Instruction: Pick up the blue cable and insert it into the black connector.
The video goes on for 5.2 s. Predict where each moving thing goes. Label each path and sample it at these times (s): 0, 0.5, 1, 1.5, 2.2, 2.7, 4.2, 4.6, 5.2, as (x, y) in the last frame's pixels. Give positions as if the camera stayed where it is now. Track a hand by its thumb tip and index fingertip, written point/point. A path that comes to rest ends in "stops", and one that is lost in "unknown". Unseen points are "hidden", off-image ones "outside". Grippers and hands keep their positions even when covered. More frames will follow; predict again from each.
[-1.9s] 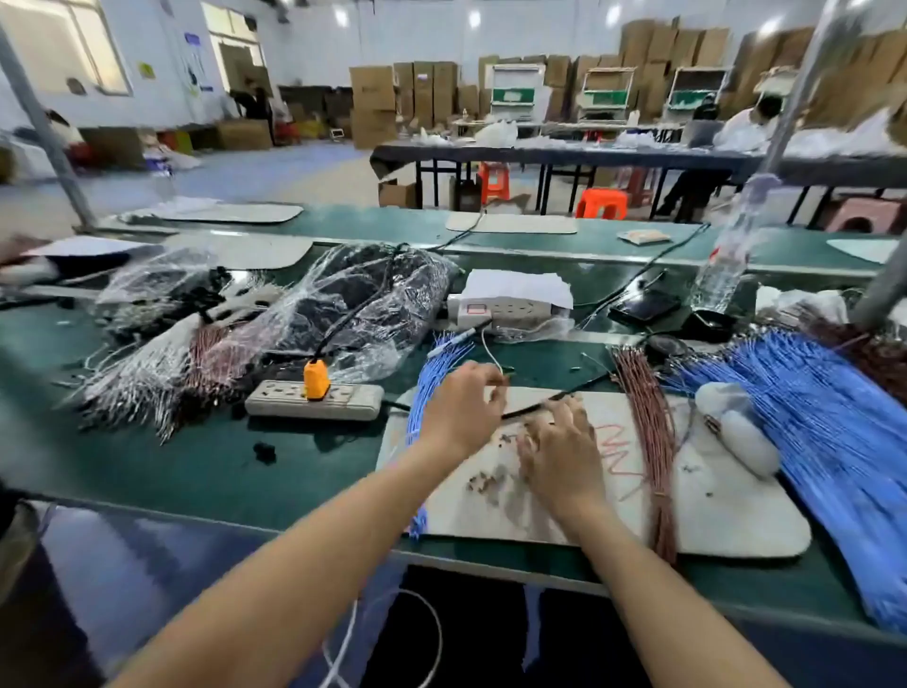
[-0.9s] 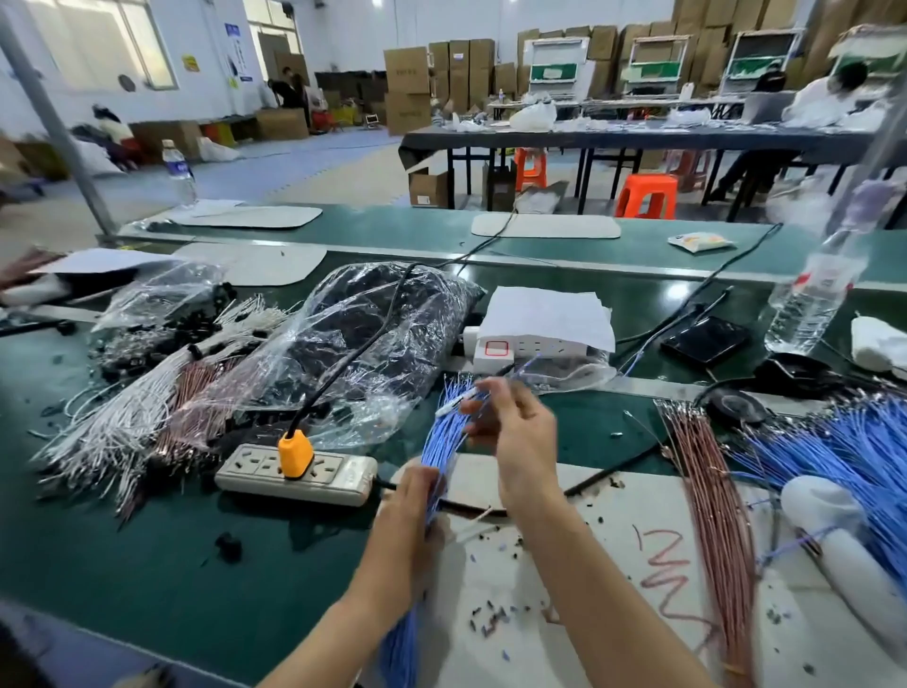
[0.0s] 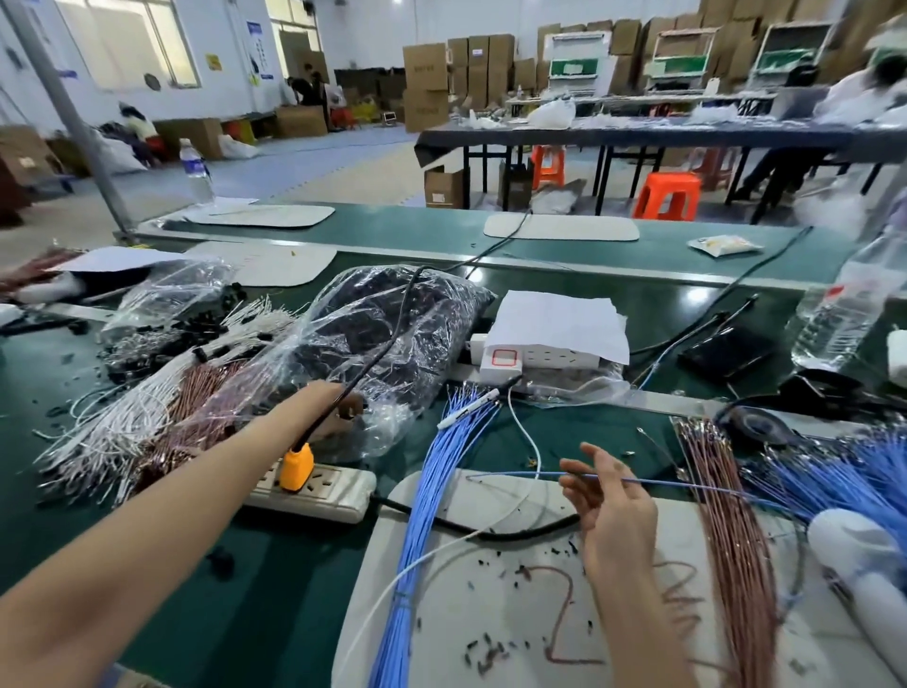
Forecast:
single blue wire: (624, 479) (643, 471) (698, 454) (760, 542) (773, 609) (753, 613) (565, 458) (522, 457) (524, 454)
small black connector: (350, 409) (421, 354) (566, 503) (569, 511) (573, 512) (576, 512) (690, 489) (602, 526) (605, 521)
left hand: (353, 422)/(356, 408) (429, 357)/(433, 343) (565, 507)/(583, 489) (551, 518)/(577, 499) (564, 519)/(576, 499) (572, 519)/(578, 498) (545, 479)/(542, 445) (589, 518)/(601, 508) (585, 520)/(594, 509)
right hand: (604, 451)/(579, 448) (623, 447)/(587, 453) (672, 451)/(645, 458) (658, 494)/(637, 485) (673, 504)/(654, 475) (661, 510)/(638, 486) (667, 481)/(677, 475) (587, 523)/(599, 512) (587, 521)/(603, 510)

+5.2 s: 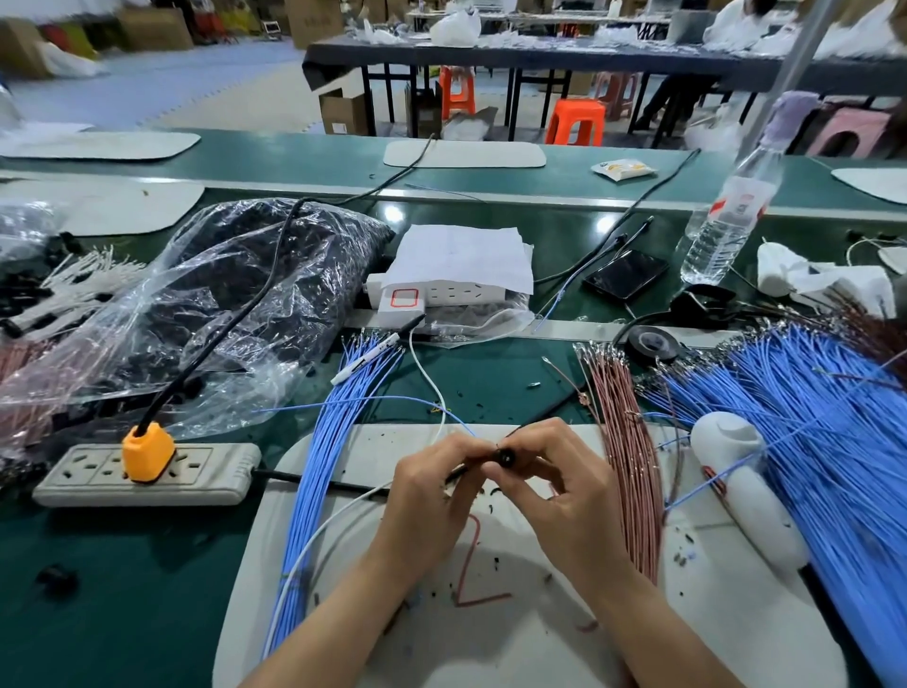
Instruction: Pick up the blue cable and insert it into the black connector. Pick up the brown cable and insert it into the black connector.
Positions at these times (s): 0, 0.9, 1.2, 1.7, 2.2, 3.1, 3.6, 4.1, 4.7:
single blue wire: (418, 400) (418, 389) (422, 387) (412, 396) (396, 381) (408, 402) (410, 405) (412, 386) (410, 384)
small black connector: (505, 457) (498, 453) (488, 455) (494, 465) (433, 422) (497, 472) (495, 469) (506, 436) (498, 443)
single brown wire: hidden hidden (615, 433) (582, 430) (491, 473) (553, 386) (580, 423) (589, 392) (633, 418)
left hand: (487, 459)/(496, 445) (500, 461)/(507, 432) (498, 455)/(506, 433) (499, 466)/(514, 437) (443, 429)/(449, 418) (497, 477)/(514, 457) (503, 473)/(516, 451) (512, 440)/(513, 419) (494, 448)/(509, 426)
right hand: (486, 460)/(501, 447) (480, 464)/(507, 449) (591, 434)/(599, 424) (526, 430)/(530, 433) (510, 513)/(500, 514) (543, 432)/(520, 428) (579, 409)/(571, 407) (542, 420)/(525, 405) (572, 427)/(551, 428)

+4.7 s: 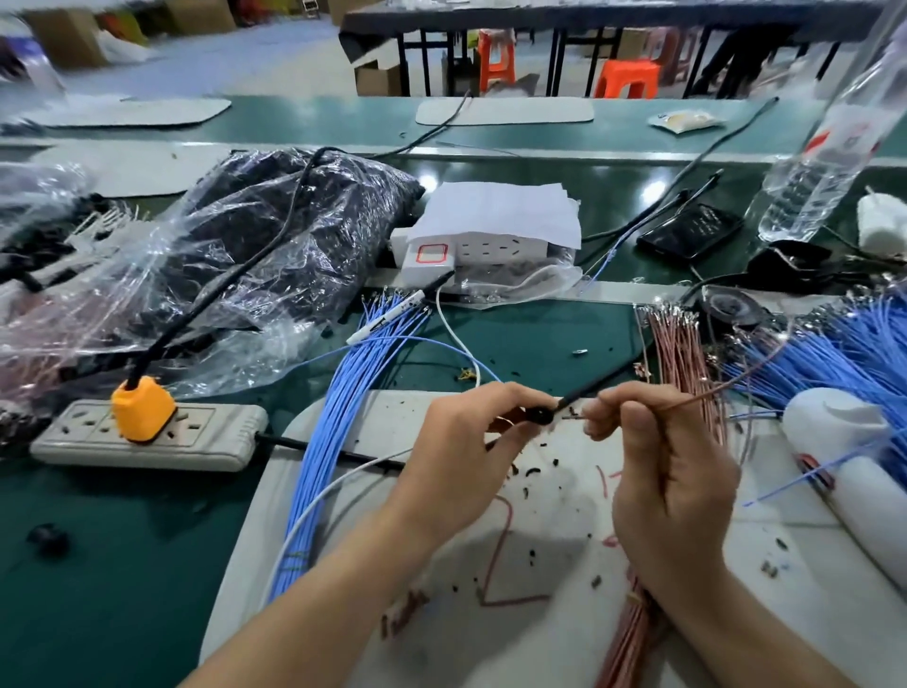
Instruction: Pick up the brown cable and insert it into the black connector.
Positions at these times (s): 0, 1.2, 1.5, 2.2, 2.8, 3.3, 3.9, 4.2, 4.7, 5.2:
single blue wire: (432, 342) (414, 369) (429, 373) (434, 377) (449, 363) (450, 369) (454, 378) (450, 377) (455, 386) (454, 389)
small black connector: (537, 416) (542, 394) (451, 341) (445, 335) (553, 407) (572, 430) (570, 430) (561, 424) (575, 432) (579, 434)
single brown wire: (730, 383) (561, 313) (495, 457) (486, 482) (552, 539) (557, 542) (579, 550) (585, 555) (593, 565) (591, 565)
left hand: (533, 422)/(552, 394) (553, 417)/(551, 395) (452, 349)/(469, 324) (445, 344)/(463, 316) (554, 426)/(576, 365) (569, 433)/(580, 407) (568, 433)/(576, 408) (564, 432)/(571, 405) (576, 440)/(583, 413) (583, 439)/(586, 413)
right hand: (640, 393)/(609, 395) (548, 446)/(546, 412) (551, 625)/(538, 603) (521, 592)/(544, 618) (540, 443)/(540, 445) (559, 441)/(549, 431) (556, 439)/(551, 435) (546, 437)/(542, 438) (566, 441)/(555, 429) (560, 441)/(558, 433)

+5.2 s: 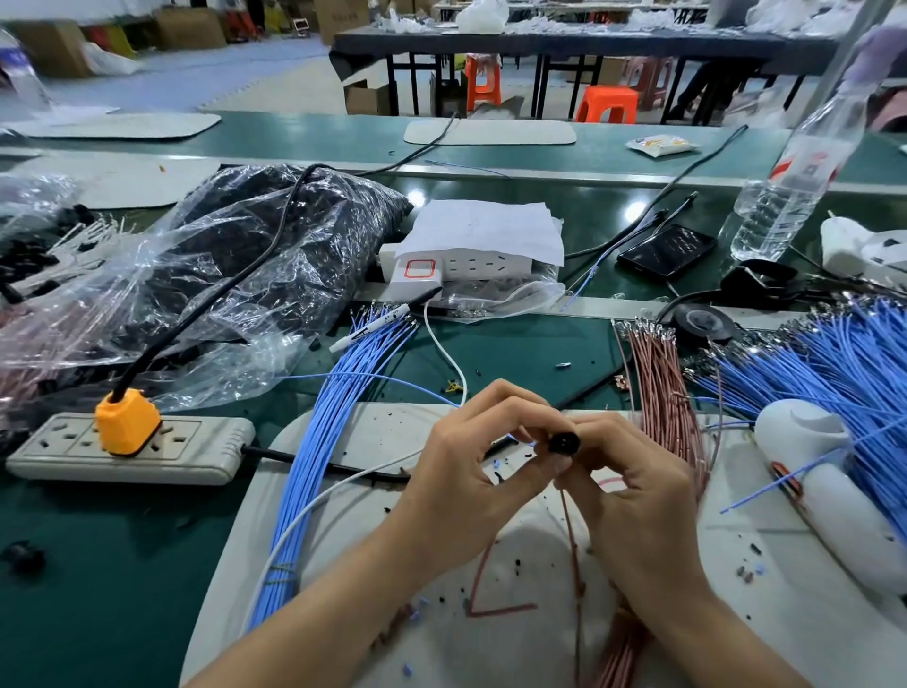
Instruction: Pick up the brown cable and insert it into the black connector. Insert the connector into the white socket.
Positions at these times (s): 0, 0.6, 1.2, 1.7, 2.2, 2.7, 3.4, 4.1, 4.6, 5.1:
single blue wire: (442, 400) (434, 400) (435, 401) (401, 377) (394, 364) (394, 368) (422, 371) (408, 391) (399, 401) (401, 409)
small black connector: (563, 443) (555, 434) (554, 438) (495, 374) (478, 372) (483, 374) (504, 395) (516, 415) (533, 419) (542, 437)
single brown wire: (575, 570) (572, 565) (567, 566) (513, 536) (496, 507) (499, 515) (518, 532) (486, 564) (449, 560) (431, 577)
left hand: (567, 448)/(569, 422) (557, 439)/(562, 415) (550, 443)/(555, 418) (497, 387)/(503, 367) (486, 380)/(492, 359) (493, 384)/(500, 364) (506, 410)/(521, 391) (525, 427)/(537, 402) (540, 429)/(542, 414) (546, 440)/(546, 439)
right hand: (545, 450)/(543, 442) (538, 454)/(536, 429) (536, 456)/(527, 432) (528, 440)/(499, 423) (496, 296)/(483, 303) (493, 301)/(485, 301) (547, 398)/(551, 388) (533, 413)/(538, 403) (556, 413)/(543, 405) (551, 429)/(555, 434)

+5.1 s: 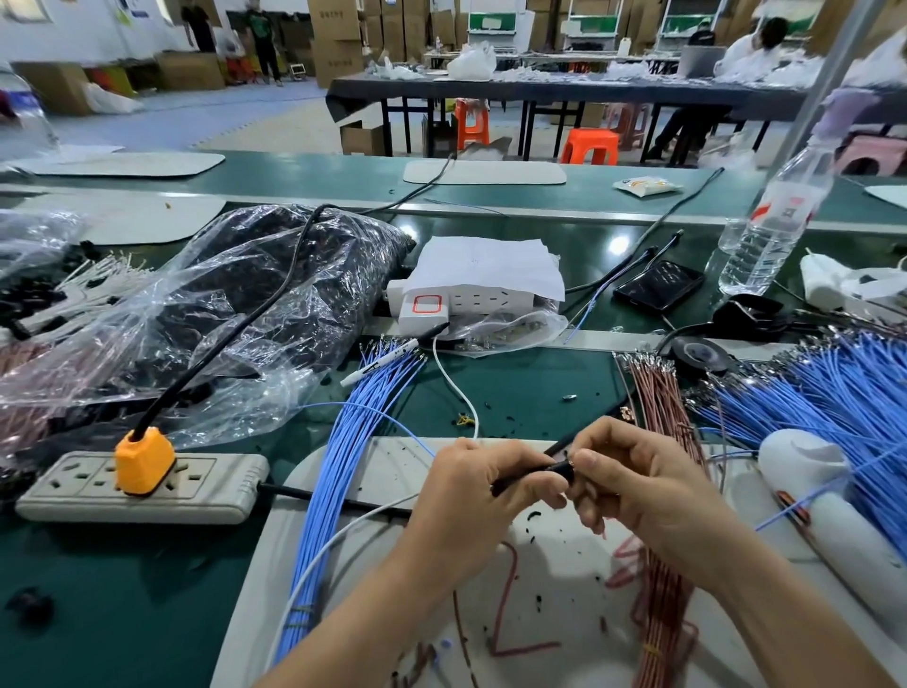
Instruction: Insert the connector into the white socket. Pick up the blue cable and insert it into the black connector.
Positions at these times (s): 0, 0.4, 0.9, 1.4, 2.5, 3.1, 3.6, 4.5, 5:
single blue wire: (422, 445) (422, 447) (424, 445) (426, 447) (433, 460) (426, 465) (574, 640) (501, 644) (510, 640)
small black connector: (561, 471) (566, 483) (569, 475) (566, 494) (562, 481) (569, 480) (668, 419) (588, 435) (588, 437)
single brown wire: (458, 617) (450, 613) (453, 611) (446, 610) (455, 621) (461, 627) (583, 596) (553, 616) (557, 617)
single blue wire: hidden hidden hidden hidden hidden hidden hidden (394, 417) (347, 406)
left hand: (565, 474)/(563, 473) (566, 488)/(567, 488) (572, 480)/(566, 482) (566, 503)/(561, 504) (562, 485)/(562, 493) (566, 491)/(568, 475) outside/(575, 612) (375, 431)/(370, 434) (354, 345)/(349, 356)
right hand: (573, 464)/(574, 468) (574, 487)/(587, 483) (595, 487)/(589, 484) (575, 499)/(587, 502) (571, 482)/(561, 490) (587, 480)/(584, 484) (682, 400)/(690, 409) (601, 436)/(596, 430) (598, 439)/(594, 431)

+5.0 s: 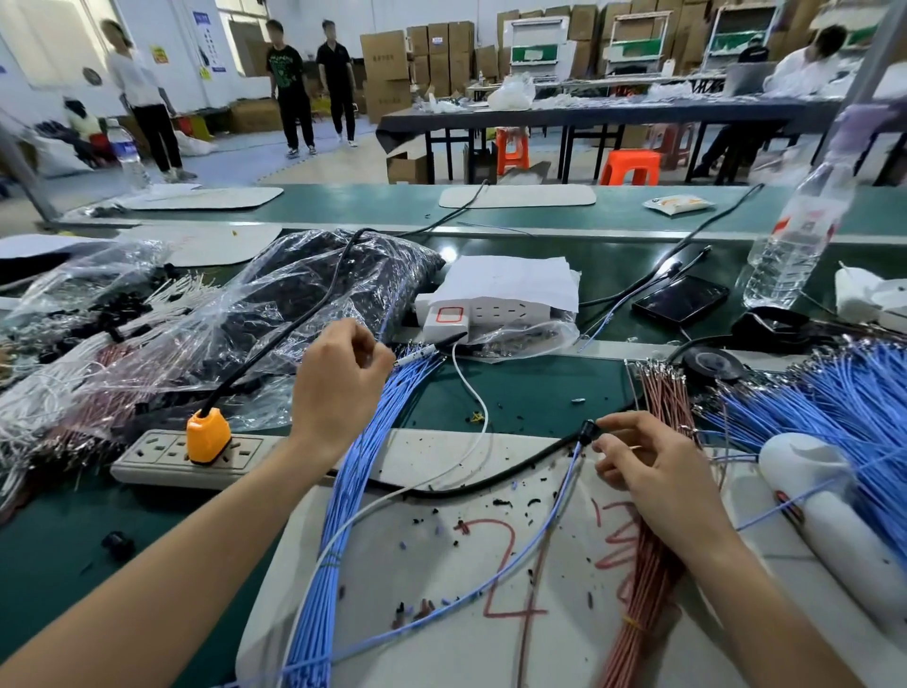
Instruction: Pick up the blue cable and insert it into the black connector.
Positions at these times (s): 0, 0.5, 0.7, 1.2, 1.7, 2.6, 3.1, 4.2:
single blue wire: (489, 582) (572, 612) stops
single brown wire: (537, 575) (545, 605) stops
single blue wire: (371, 397) (654, 326) (679, 406) (640, 419) (677, 406) (646, 390) (638, 391) (700, 450)
thin tied bundle of blue wires: (344, 504) (486, 505) (485, 503) (498, 498) (420, 535) (322, 506) stops
left hand: (379, 345)/(374, 354) (637, 336)/(624, 333) (638, 411)/(619, 386) (556, 502)/(529, 499) (488, 495)/(428, 532) (297, 370)/(292, 370) (304, 358)/(314, 360) (535, 452)/(541, 432)
right hand: (599, 436)/(593, 428) (537, 469)/(511, 468) (543, 463)/(528, 476) (567, 438)/(545, 446) (649, 405)/(635, 411) (619, 411)/(591, 418) (599, 417)/(570, 426) (627, 419)/(598, 438)

